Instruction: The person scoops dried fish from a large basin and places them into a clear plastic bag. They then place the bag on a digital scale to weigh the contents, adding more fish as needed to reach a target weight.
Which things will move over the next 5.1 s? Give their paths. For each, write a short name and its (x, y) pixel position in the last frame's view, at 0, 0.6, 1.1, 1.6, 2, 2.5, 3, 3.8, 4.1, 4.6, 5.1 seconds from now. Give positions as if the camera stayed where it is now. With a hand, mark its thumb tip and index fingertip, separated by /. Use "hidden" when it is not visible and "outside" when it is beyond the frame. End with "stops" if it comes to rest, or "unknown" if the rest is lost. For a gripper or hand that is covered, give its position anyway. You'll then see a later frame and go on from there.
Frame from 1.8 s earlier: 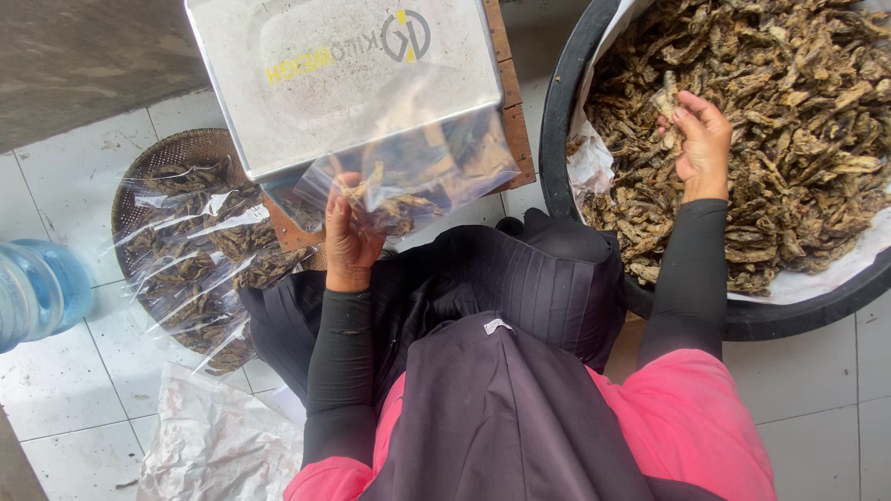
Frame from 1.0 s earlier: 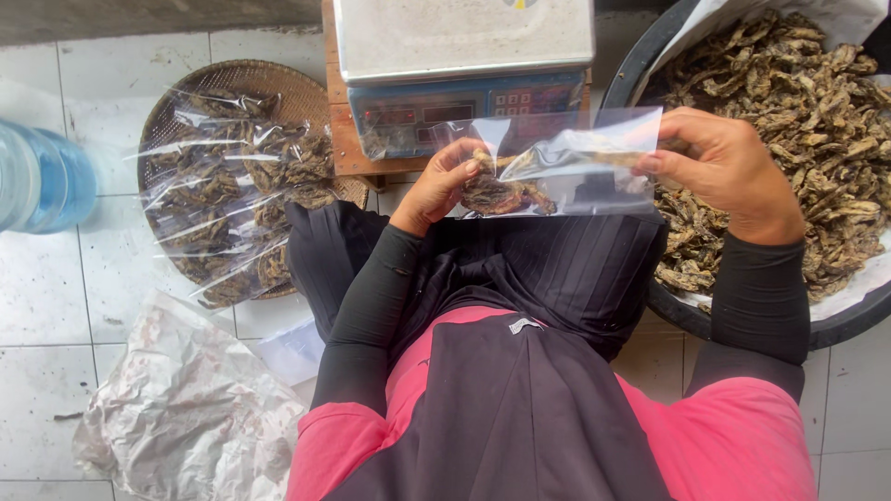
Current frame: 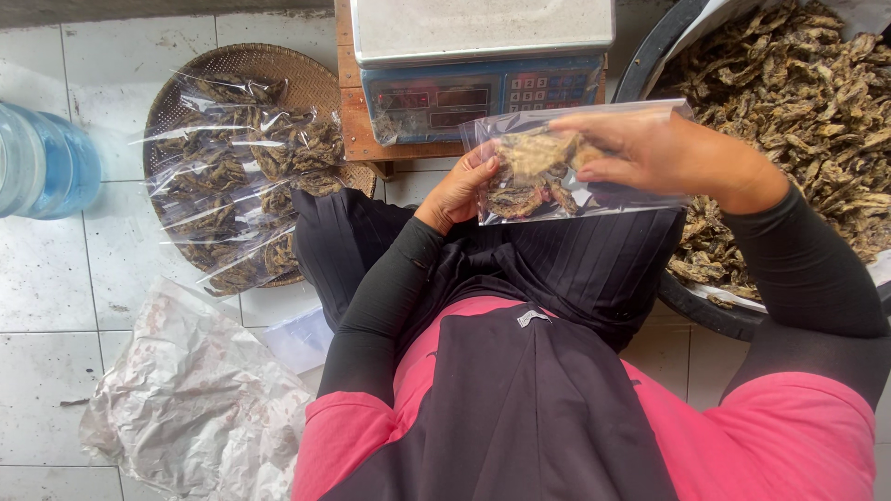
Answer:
clear plastic bag: (571, 161) (574, 168) (572, 159) (506, 116) (488, 109) (458, 131) (486, 112) (496, 106) (497, 109) (502, 105) (529, 94)
handful of dried fish: hidden hidden hidden hidden hidden hidden hidden hidden (654, 144) (656, 145) (743, 106)
left hand: (497, 159)/(515, 143) (491, 165)/(511, 141) (496, 162)/(515, 141) (438, 134)/(450, 122) (426, 127)/(439, 108) (396, 146)/(409, 143) (428, 122)/(437, 110) (437, 120)/(444, 106) (436, 124)/(444, 112) (441, 124)/(449, 107) (460, 121)/(464, 94)
right hand: (583, 175)/(555, 124) (586, 172)/(553, 135) (603, 167)/(560, 144) (838, 41)/(829, 31) (723, 101)/(753, 74) (723, 67)/(724, 40) (714, 96)/(710, 92) (639, 160)/(676, 139) (640, 161)/(670, 137) (646, 160)/(673, 140) (733, 116)/(752, 98)

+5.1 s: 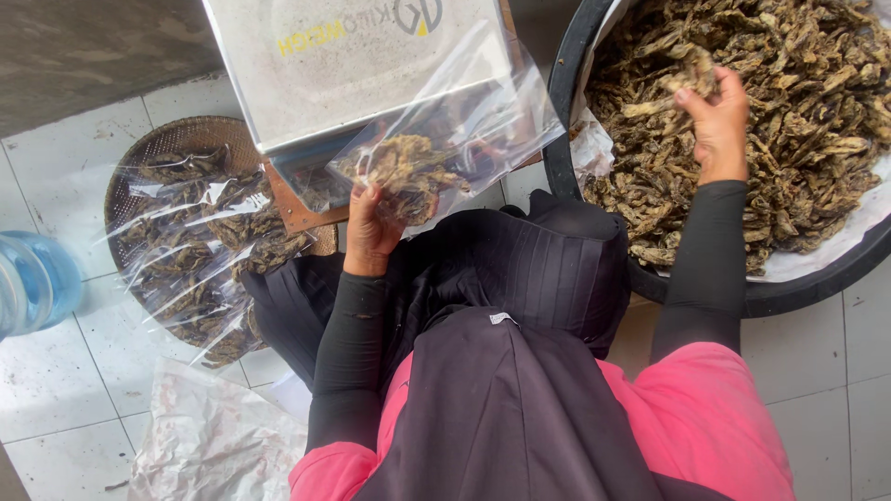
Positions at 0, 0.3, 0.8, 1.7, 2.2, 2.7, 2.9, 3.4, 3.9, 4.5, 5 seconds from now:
clear plastic bag: (445, 136) (467, 144) (441, 150) (461, 183) (440, 176) (456, 202) (461, 202) (476, 211) (480, 209) (492, 221) (472, 208)
handful of dried fish: (685, 78) (729, 40) (570, 109) (471, 187) (427, 184) (436, 211) (438, 213) hidden hidden hidden hidden
left hand: (378, 186)/(380, 150) (399, 187)/(398, 152) (385, 197)/(384, 162) (406, 202)/(418, 173) (393, 208)/(420, 168) (399, 224)/(417, 167) (401, 222)/(419, 169) (414, 222)/(424, 178) (413, 211)/(419, 172) (415, 213)/(434, 180) (406, 221)/(425, 176)
right hand: (676, 91)/(693, 68) (726, 59)/(754, 21) (578, 132)/(581, 77) (489, 199)/(466, 146) (463, 194)/(429, 161) (492, 222)/(466, 190) (491, 222)/(473, 195) (511, 244)/(491, 214) (507, 240)/(480, 209) (519, 254)/(470, 237) (508, 219)/(455, 208)

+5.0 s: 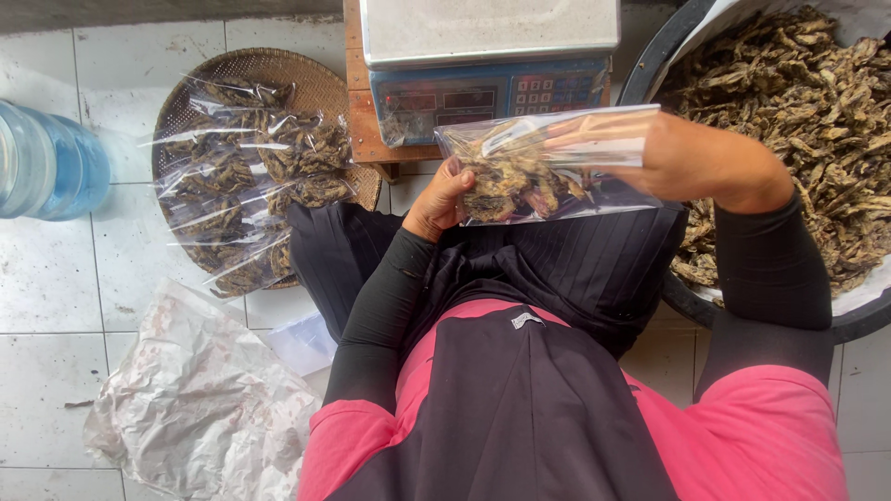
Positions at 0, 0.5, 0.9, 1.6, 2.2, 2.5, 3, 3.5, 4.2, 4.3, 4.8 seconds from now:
clear plastic bag: (546, 164) (486, 86) (442, 62) (461, 77) (472, 77) (517, 98) (531, 115) (547, 133) (550, 135) (553, 136) (546, 147)
handful of dried fish: hidden hidden hidden hidden (696, 150) (772, 84) (685, 56) (654, 127) (647, 116) (655, 110) (584, 139)
left hand: (470, 173)/(491, 143) (411, 132)/(438, 106) (384, 120)/(404, 94) (404, 123)/(423, 103) (412, 119)/(429, 100) (446, 131)/(456, 106) (462, 142)/(480, 118) (470, 140)/(491, 127) (468, 143)/(497, 132) (472, 147)/(497, 132) (479, 160)/(493, 137)
right hand: (595, 163)/(553, 138) outside (731, 99)/(734, 76) (645, 174)/(663, 152) (680, 154)/(693, 143) (772, 94)/(790, 79) (697, 91)/(721, 41) (673, 168)/(672, 128) (677, 149)/(670, 115) (674, 138)/(667, 104) (604, 168)/(569, 108)

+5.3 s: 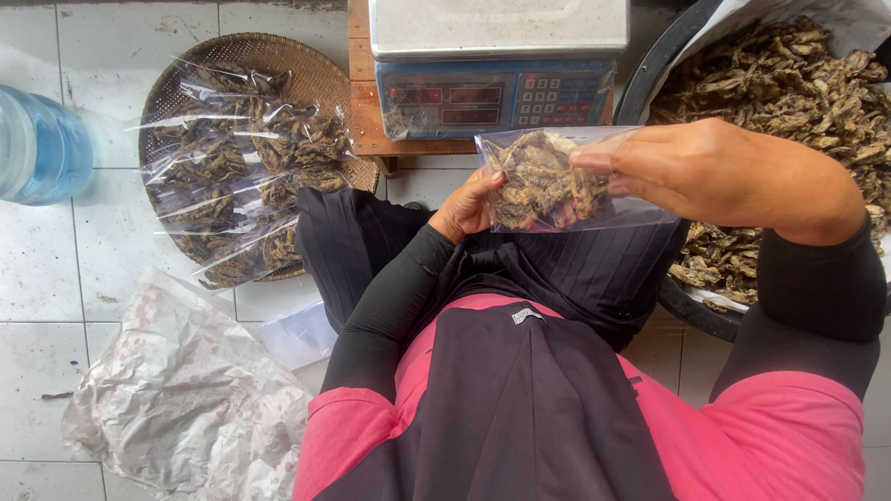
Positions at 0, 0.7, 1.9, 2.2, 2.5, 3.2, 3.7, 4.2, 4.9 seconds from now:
clear plastic bag: (574, 178) (563, 171) (561, 155) (483, 125) (442, 103) (441, 91) (492, 104) (542, 142) (553, 168)
handful of dried fish: hidden hidden hidden hidden hidden (693, 105) (710, 130) (760, 114) (587, 153)
left hand: (501, 173)/(526, 154) (494, 173)/(515, 147) (481, 168)/(505, 148) (419, 150)/(460, 123) (405, 138)/(433, 108) (413, 118)/(430, 98) (442, 122)/(462, 110) (471, 150)/(490, 134) (484, 170)/(495, 148)
right hand: (617, 198)/(589, 158) (628, 185)/(592, 149) (655, 152)/(650, 113) (853, 55)/(828, 62) (685, 156)/(695, 140) (671, 106)/(683, 94) (722, 150)/(729, 140) (808, 150)/(831, 151) (636, 179)/(634, 165)

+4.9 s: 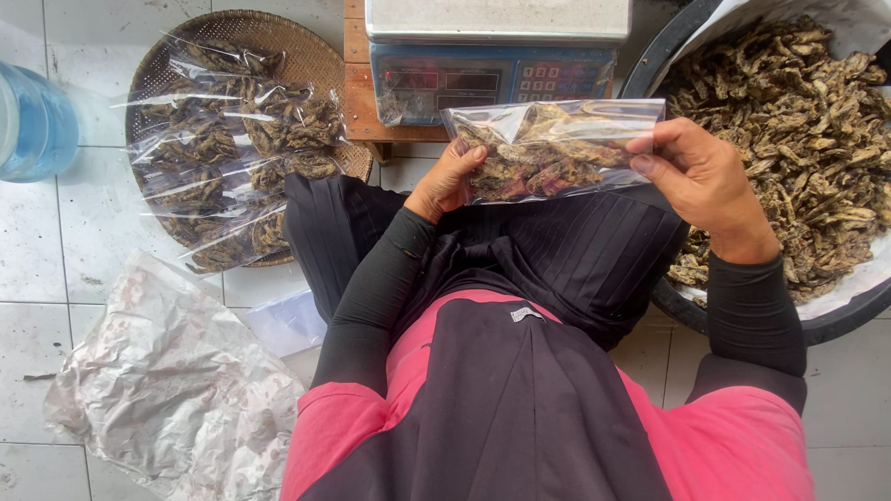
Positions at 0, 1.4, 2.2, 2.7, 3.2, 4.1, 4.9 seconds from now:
clear plastic bag: (553, 150) (559, 173) (544, 152) (528, 140) (479, 110) (465, 132) (493, 119)
left hand: (482, 151)/(495, 129) (515, 167)/(541, 184) (468, 170)/(469, 167) (450, 146)/(473, 123) (412, 125)/(444, 103) (405, 130)/(431, 118) (431, 122)/(453, 110)
right hand: (636, 162)/(635, 147) (581, 155)/(571, 123) (644, 148)/(626, 115) (602, 144)/(602, 123) (758, 111)/(760, 96) (656, 141)/(682, 121) (682, 151)/(700, 146)

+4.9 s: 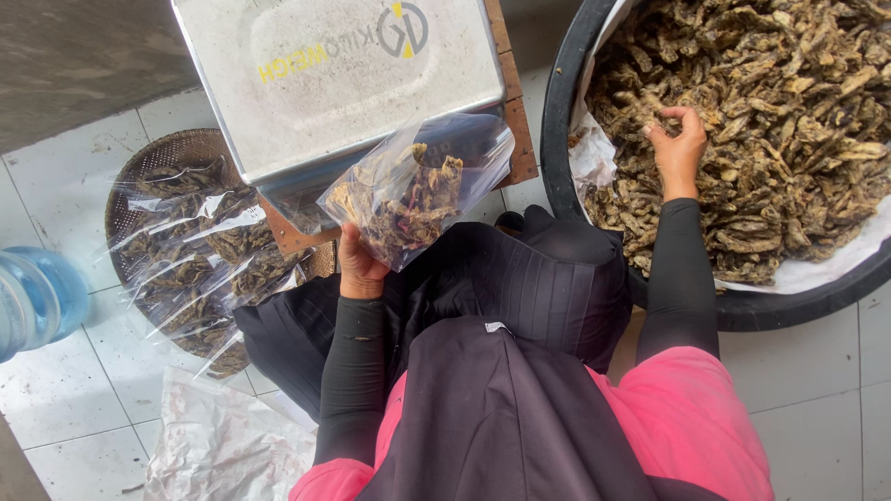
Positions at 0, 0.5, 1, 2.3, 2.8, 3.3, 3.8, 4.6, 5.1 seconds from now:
clear plastic bag: (415, 188) (433, 187) (463, 244) (468, 257) (476, 299) (470, 276) (478, 300) (415, 256) (332, 126)
piece of dried fish: (651, 114) (662, 128) (511, 236) hidden hidden hidden hidden hidden hidden
left hand: (348, 227)/(375, 188) (370, 230)/(388, 191) (403, 244)/(409, 200) (395, 226)/(427, 210) (469, 276)/(487, 246) (426, 261)/(481, 262) (466, 338)/(473, 267) (395, 321)/(396, 242) (322, 155)/(323, 80)
right hand: (647, 125)/(666, 114) (675, 136)/(687, 129) (569, 252)/(563, 242) (533, 276)/(511, 263) (473, 349)/(427, 321) (479, 251)/(460, 234) (459, 269)/(455, 245) (467, 271)/(447, 243) (429, 140)/(425, 136)

